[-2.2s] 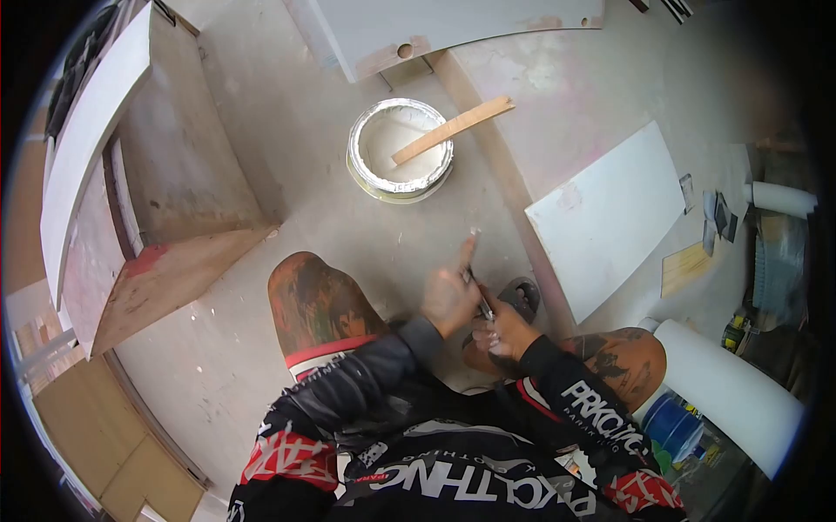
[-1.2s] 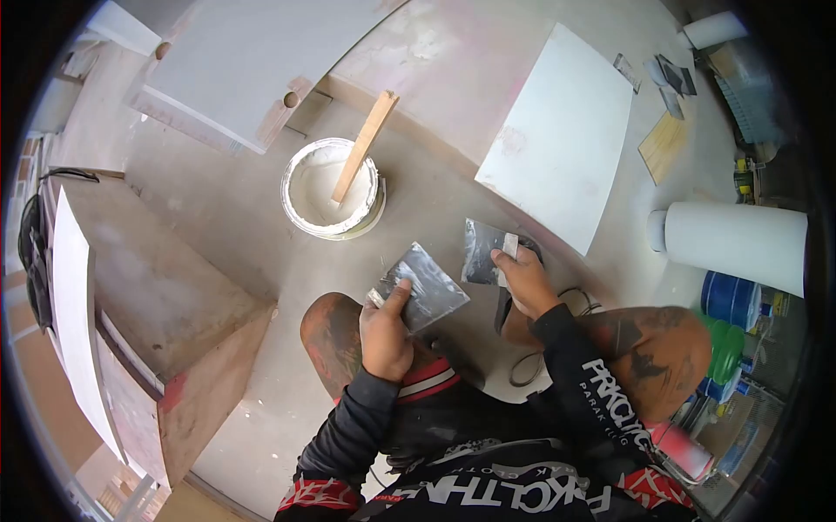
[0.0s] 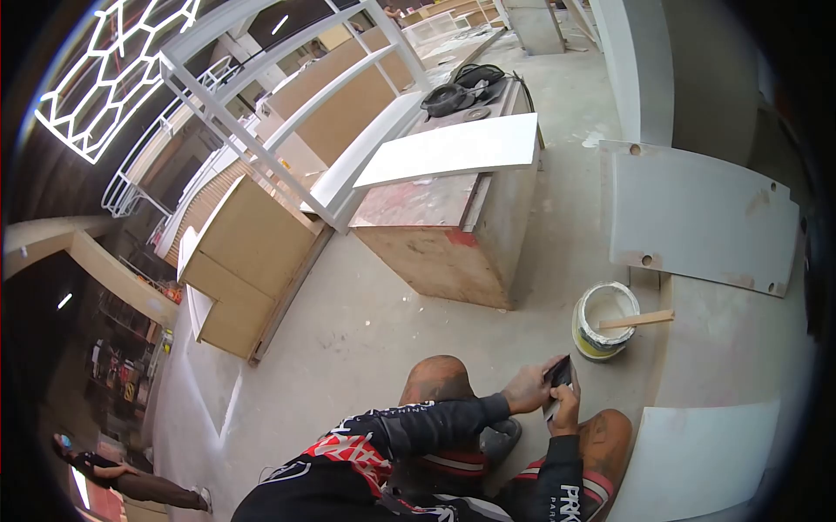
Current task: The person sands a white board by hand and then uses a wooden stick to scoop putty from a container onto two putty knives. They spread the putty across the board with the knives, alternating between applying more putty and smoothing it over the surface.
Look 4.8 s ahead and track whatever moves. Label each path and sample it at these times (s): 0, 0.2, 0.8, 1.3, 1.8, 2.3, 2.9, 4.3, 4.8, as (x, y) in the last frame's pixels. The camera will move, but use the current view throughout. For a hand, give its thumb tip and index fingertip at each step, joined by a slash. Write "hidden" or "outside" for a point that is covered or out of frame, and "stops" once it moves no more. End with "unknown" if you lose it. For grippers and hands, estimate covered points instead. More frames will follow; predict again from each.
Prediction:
wide metal putty knife: (555, 368) (572, 388) (568, 365) (553, 359) (565, 384) (559, 358) (533, 371) (513, 348) (537, 353)
wide metal putty knife: (563, 376) (586, 369) (577, 380) (566, 367) (589, 362) (573, 369) (565, 371) (522, 371) (545, 359)
left hand: (550, 384)/(564, 354) (566, 386)/(589, 362) (562, 375)/(579, 352) (553, 374)/(570, 352) (560, 382)/(578, 363) (555, 372)/(574, 349) (518, 375)/(543, 358) (507, 366)/(524, 341) (535, 370)/(543, 362)
right hand: (556, 396)/(558, 359) (578, 393)/(583, 351) (571, 394)/(579, 351) (563, 389)/(571, 344) (576, 389)/(583, 344) (567, 387)/(577, 343) (570, 355)/(560, 368) (522, 380)/(526, 358) (542, 370)/(552, 350)

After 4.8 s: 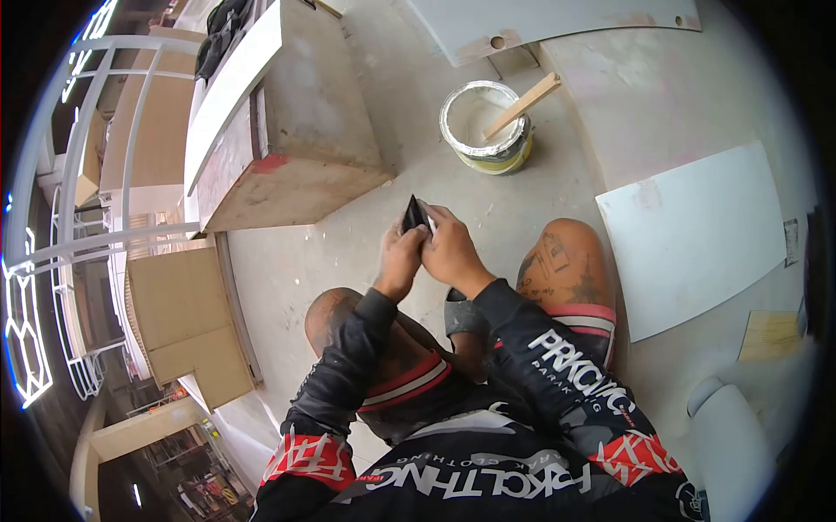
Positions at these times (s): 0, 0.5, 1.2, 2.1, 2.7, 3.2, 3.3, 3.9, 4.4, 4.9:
wide metal putty knife: (410, 217) (390, 210) (395, 213) (400, 215) (404, 259) (402, 230) (408, 224) (416, 226) (429, 242) (388, 225)
wide metal putty knife: (423, 218) (443, 230) (445, 227) (441, 236) (436, 238) (450, 228) (452, 214) (438, 213) (471, 211) (455, 207)
left hand: (420, 236)/(426, 221) (410, 222)/(409, 215) (410, 223)/(411, 224) (419, 233)/(416, 234) (411, 251)/(408, 253) (398, 234)/(402, 226) (406, 236)/(407, 220) (413, 229)/(406, 199) (414, 247)/(419, 206) (393, 219)/(381, 186)
right hand: (428, 231)/(426, 202) (440, 224)/(435, 226) (441, 221)/(434, 226) (436, 229)/(429, 225) (440, 234)/(432, 220) (453, 237)/(449, 224) (449, 226)/(443, 218) (435, 225)/(435, 223) (452, 203)/(449, 214) (451, 184)/(446, 205)

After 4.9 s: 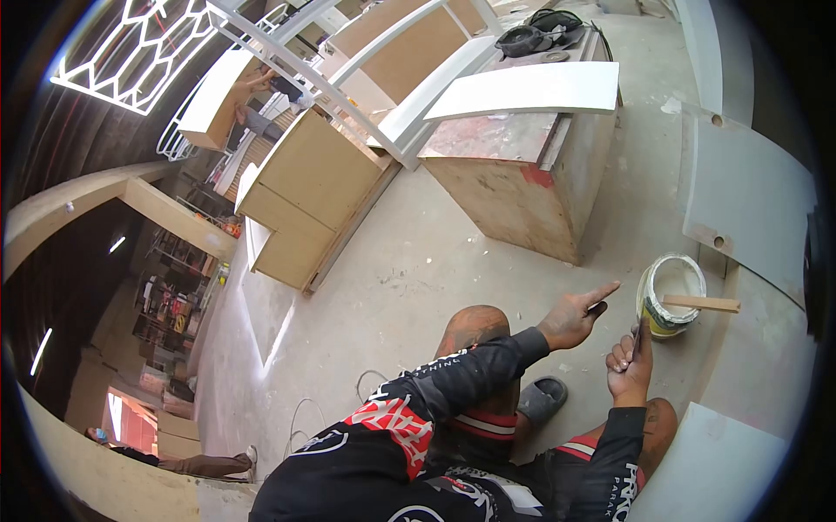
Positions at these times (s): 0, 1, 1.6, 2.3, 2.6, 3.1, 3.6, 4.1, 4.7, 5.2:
wide metal putty knife: (597, 308) (603, 315) (611, 341) (585, 263) (607, 246) (656, 219) (657, 216) (687, 209) (709, 190) (703, 169)
wide metal putty knife: (639, 335) (628, 324) (650, 325) (579, 344) (662, 342) (680, 340) (693, 340) (639, 170) (623, 125) (623, 104)
left hand: (604, 308)/(617, 281) (609, 316)/(622, 293) (607, 333)/(639, 317) (587, 266)/(589, 245) (601, 231)/(601, 224) (645, 192)/(651, 183) (662, 194)/(654, 202) (683, 206)/(694, 189) (685, 214)/(699, 182) (681, 197)/(693, 163)
right hand: (649, 320)/(635, 330) (642, 319)/(631, 323) (644, 327)/(632, 324) (592, 345)/(596, 335) (680, 342)/(679, 337) (699, 329)/(693, 334) (708, 330)/(703, 325) (643, 191)/(643, 179) (623, 131)/(623, 116) (625, 113)/(624, 101)

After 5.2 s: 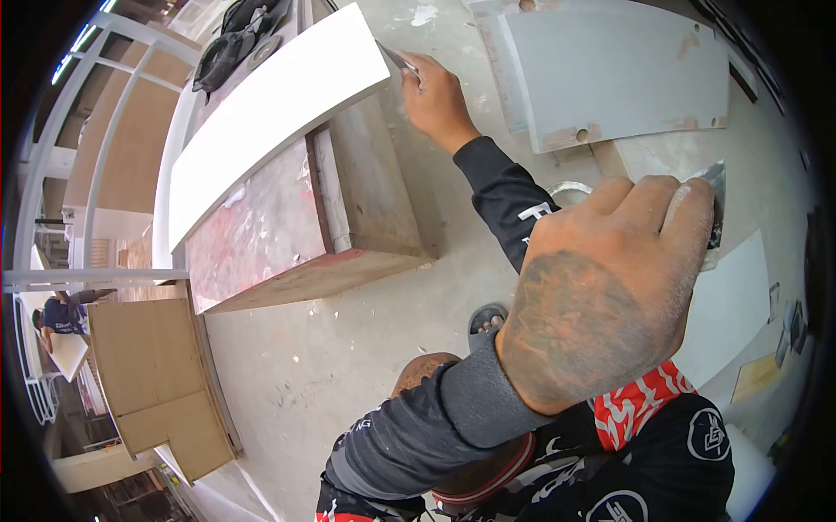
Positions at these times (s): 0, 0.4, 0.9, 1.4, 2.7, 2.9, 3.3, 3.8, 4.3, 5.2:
wide metal putty knife: (711, 209) (670, 147) (583, 85) (475, 84) (535, 306) (511, 268) (521, 264) (518, 262) (545, 247) (559, 241)
wide metal putty knife: (397, 59) (385, 43) (374, 20) (443, 102) (618, 244) (653, 293) (634, 252) (610, 275) (745, 249) (620, 258)
wooden stick: (624, 227) (624, 227) (624, 227) (624, 227) (624, 227) (624, 227) (609, 208) (598, 218) (673, 193) (608, 193)
left hand: (666, 265)/(688, 197) (639, 206)/(645, 138) (566, 146)/(555, 81) (480, 96)/(486, 68) (520, 286)/(535, 294) (489, 261)/(502, 252) (503, 259)/(512, 252) (503, 258)/(510, 251) (533, 237)/(540, 232) (554, 254)/(554, 240)
right hand: (408, 70)/(396, 52) (392, 49)/(386, 33) (381, 23)/(378, 13) (460, 94)/(459, 95) (630, 245)/(642, 217) (660, 253)/(654, 251) (635, 192)/(632, 196) (605, 216)/(604, 210) (751, 175)/(737, 136) (615, 194)/(619, 200)

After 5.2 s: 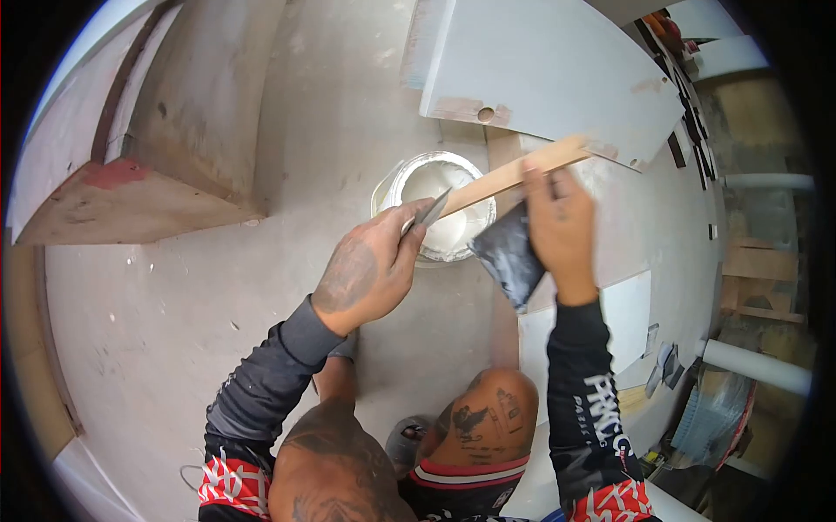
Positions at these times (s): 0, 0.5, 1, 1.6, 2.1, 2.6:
wide metal putty knife: (428, 214) (489, 247) (437, 232) (647, 351) (616, 301) (584, 264)
wide metal putty knife: (511, 257) (495, 288) (588, 276) (593, 385) (661, 340) (655, 285)
left hand: (417, 229)/(420, 212) (444, 286)/(496, 262) (431, 249)/(443, 221) (625, 396)/(641, 352) (606, 315)/(611, 300) (577, 246)/(570, 261)
right hand: (529, 172)/(527, 184) (517, 268)/(492, 254) (607, 306)/(593, 264) (598, 392)/(593, 378) (663, 356)/(665, 349) (657, 297)/(657, 287)

